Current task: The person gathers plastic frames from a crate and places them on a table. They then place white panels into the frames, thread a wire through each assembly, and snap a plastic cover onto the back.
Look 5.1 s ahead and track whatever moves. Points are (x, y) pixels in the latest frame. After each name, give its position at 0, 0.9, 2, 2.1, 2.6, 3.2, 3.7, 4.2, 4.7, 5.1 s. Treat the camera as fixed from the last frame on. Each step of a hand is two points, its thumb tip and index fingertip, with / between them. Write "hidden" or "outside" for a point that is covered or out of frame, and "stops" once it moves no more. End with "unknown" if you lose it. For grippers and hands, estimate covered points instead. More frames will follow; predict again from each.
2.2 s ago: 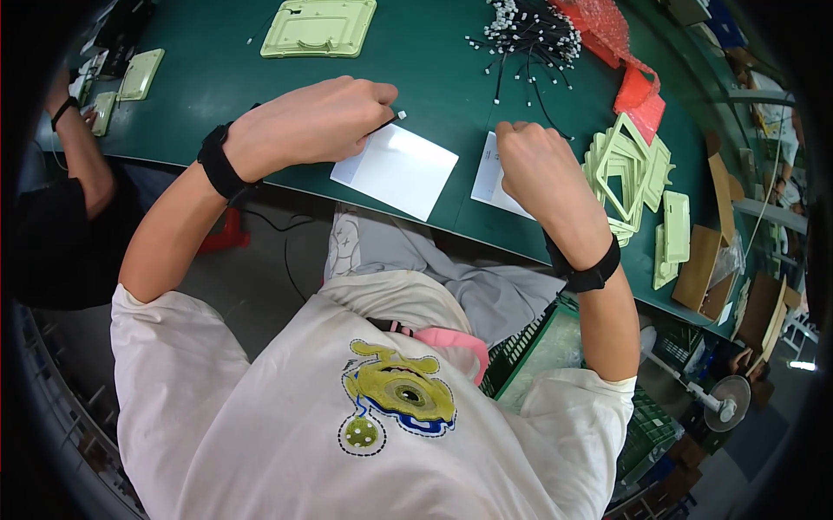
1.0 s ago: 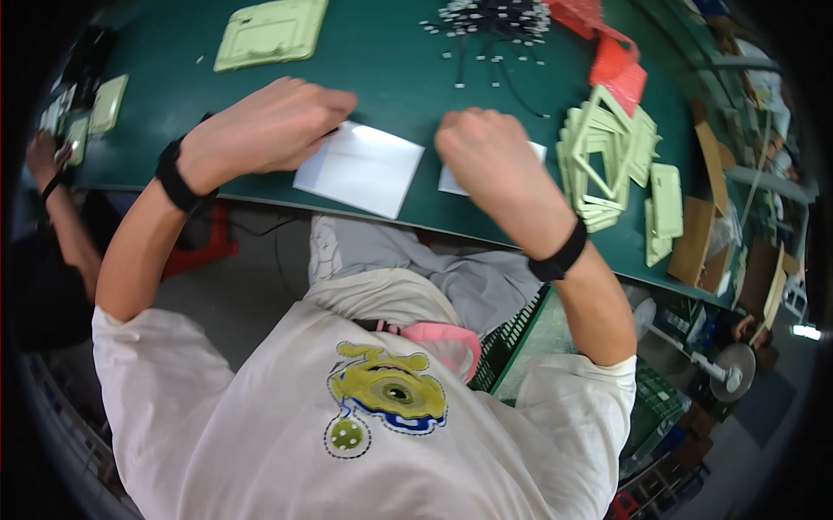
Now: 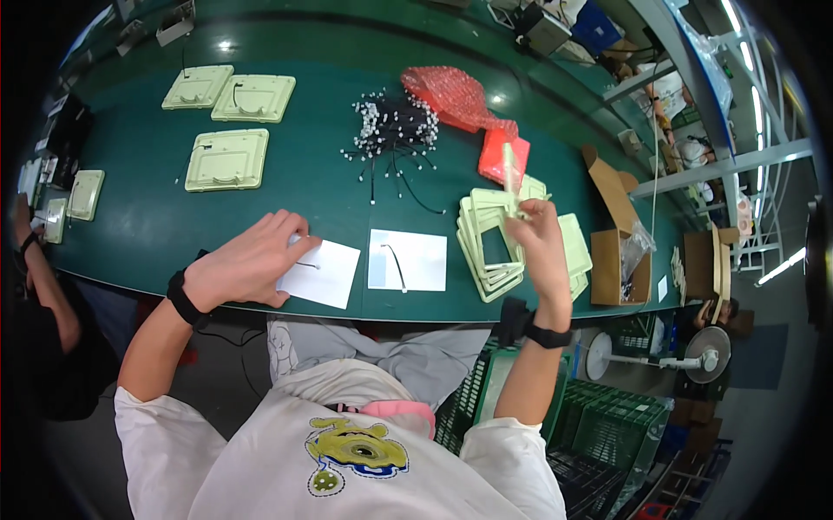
white panel with black wire: (316, 270) (286, 278) (291, 268) (291, 268) (272, 264) stops
white panel with black wire: (407, 260) (407, 260) (407, 260) (407, 260) (405, 258) (414, 208) (403, 250) (394, 281) stops
pale green plastic frame: (510, 186) (300, 293) (289, 269) (289, 269) (279, 268) stops
pale green plastic frame: (493, 234) (493, 234) (434, 324) (417, 324) (401, 316) (391, 284) (391, 284) (386, 284) (392, 281) (392, 280)
left hand: (277, 292)/(313, 242) (260, 313)/(287, 252) (262, 306)/(276, 251) (261, 308)/(274, 255) (372, 250)/(377, 242) (367, 206)/(370, 203) (363, 238)/(374, 230) (344, 303)/(369, 237) (357, 312)/(373, 240) (355, 309)/(363, 226)
right hand: (507, 216)/(516, 210) (342, 234)/(335, 220) (455, 356)/(454, 315) (435, 360)/(429, 324) (422, 350)/(415, 314) (423, 292)/(450, 247) (416, 272)/(412, 240) (412, 315)/(397, 271) (420, 311)/(390, 274) (416, 311)/(389, 272)

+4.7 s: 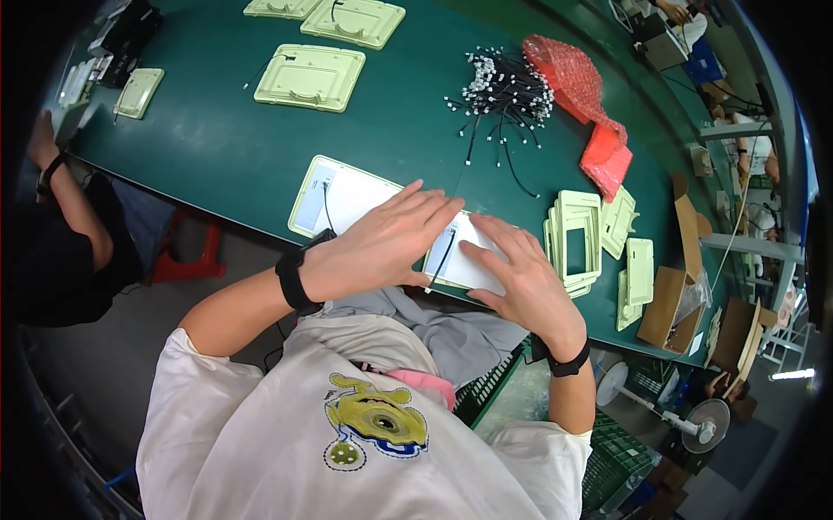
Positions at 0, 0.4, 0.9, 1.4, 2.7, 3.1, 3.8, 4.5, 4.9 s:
white panel with black wire: (345, 203) (345, 203) (345, 203) (345, 203) (346, 204) (353, 209) (369, 217) stops
pale green plastic frame: (345, 205) (345, 205) (345, 205) (345, 205) (354, 209) (351, 212) (364, 218) stops
pale green plastic back cover: (618, 221) (618, 221) (618, 221) (618, 221) (618, 221) (618, 221) (618, 221) (648, 204) (440, 196)
left hand: (417, 274)/(459, 202) (416, 270)/(453, 184) (416, 271)/(452, 184) (272, 170)/(301, 104) (318, 226)/(333, 181) (302, 221)/(324, 175) (312, 231)/(334, 182) (307, 210)/(336, 171) (430, 282)/(443, 222)
right hand: (483, 292)/(467, 245) (479, 291)/(466, 242) (468, 298)/(459, 244) (460, 298)/(472, 218) (372, 266)/(358, 210) (362, 271)/(361, 212) (615, 238)/(643, 226) (623, 209)/(666, 201) (417, 237)/(498, 132)

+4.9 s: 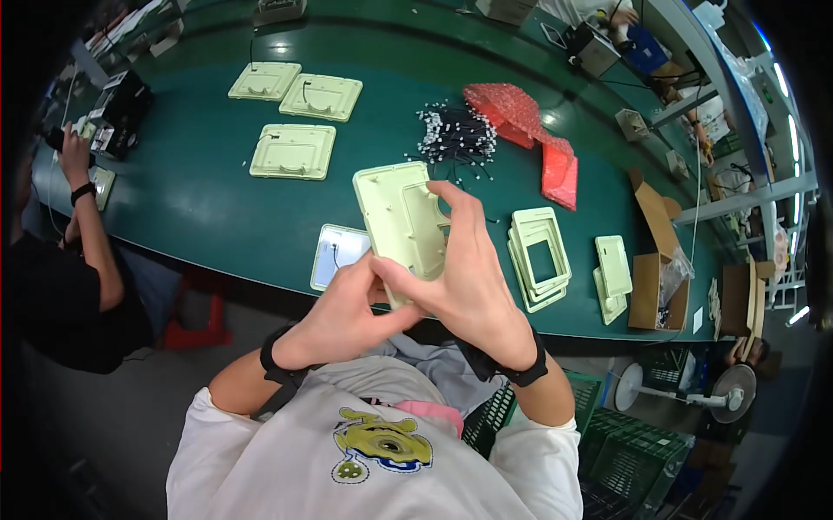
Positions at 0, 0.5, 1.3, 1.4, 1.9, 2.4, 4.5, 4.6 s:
pale green plastic frame: (349, 260) hidden hidden hidden hidden (352, 270) (223, 221) (214, 200)
pale green plastic back cover: (405, 231) (369, 276) (362, 273) (361, 268) (353, 269) (349, 265) (223, 220) (214, 199)
left hand: (412, 302)/(415, 254) (335, 277)/(356, 251) (337, 263)/(349, 248) (336, 262)/(348, 247) (320, 254)/(336, 230) (323, 294)/(342, 237) (208, 253)/(221, 223) (197, 235)/(213, 196)
right hand: (395, 267)/(443, 177) (419, 303)/(361, 256) (394, 319)/(360, 258) (391, 309)/(362, 250) (381, 310)/(361, 253) (377, 298)/(363, 249) (567, 259)/(594, 230) (597, 268)/(623, 247)

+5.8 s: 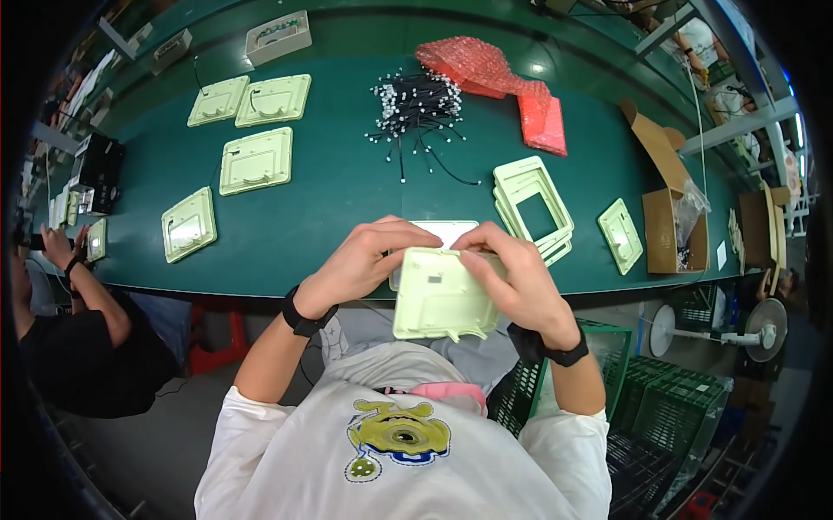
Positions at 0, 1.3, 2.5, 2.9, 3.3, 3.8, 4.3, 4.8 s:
pale green plastic frame: (440, 247) (433, 256) (435, 260) (436, 259) (431, 259) stops
pale green plastic back cover: (449, 294) (432, 254) (435, 258) (435, 256) (430, 256) stops
left hand: (417, 256)/(435, 244) (399, 294)/(415, 237) (398, 297)/(414, 225) (407, 255)/(414, 237) (404, 242)/(409, 235) (406, 238)/(407, 231) (410, 232)/(412, 227) (338, 254)/(332, 233)
right hand: (473, 254)/(461, 241) (444, 236)/(439, 212) (478, 294)/(461, 238) (477, 292)/(462, 231) (457, 293)/(442, 235) (450, 290)/(434, 238) stops

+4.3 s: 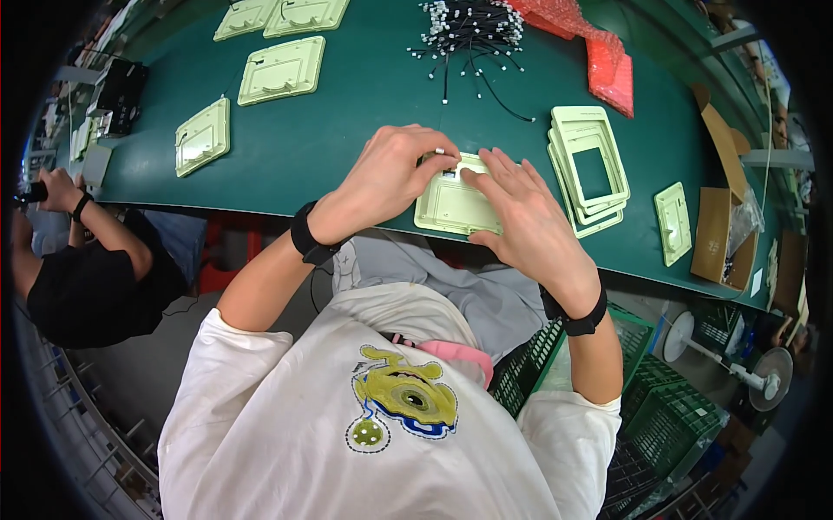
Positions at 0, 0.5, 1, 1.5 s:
pale green plastic frame: (461, 198) (458, 196) (271, 158) (269, 129)
pale green plastic back cover: (461, 195) (457, 193) (271, 157) (270, 128)
left hand: (445, 161)/(449, 156) (356, 174)/(352, 148) (228, 164)/(219, 146) (340, 212)/(347, 195)
right hand: (480, 236)/(469, 175) (487, 236)/(469, 175) (303, 193)/(288, 145) (406, 136)/(419, 87)

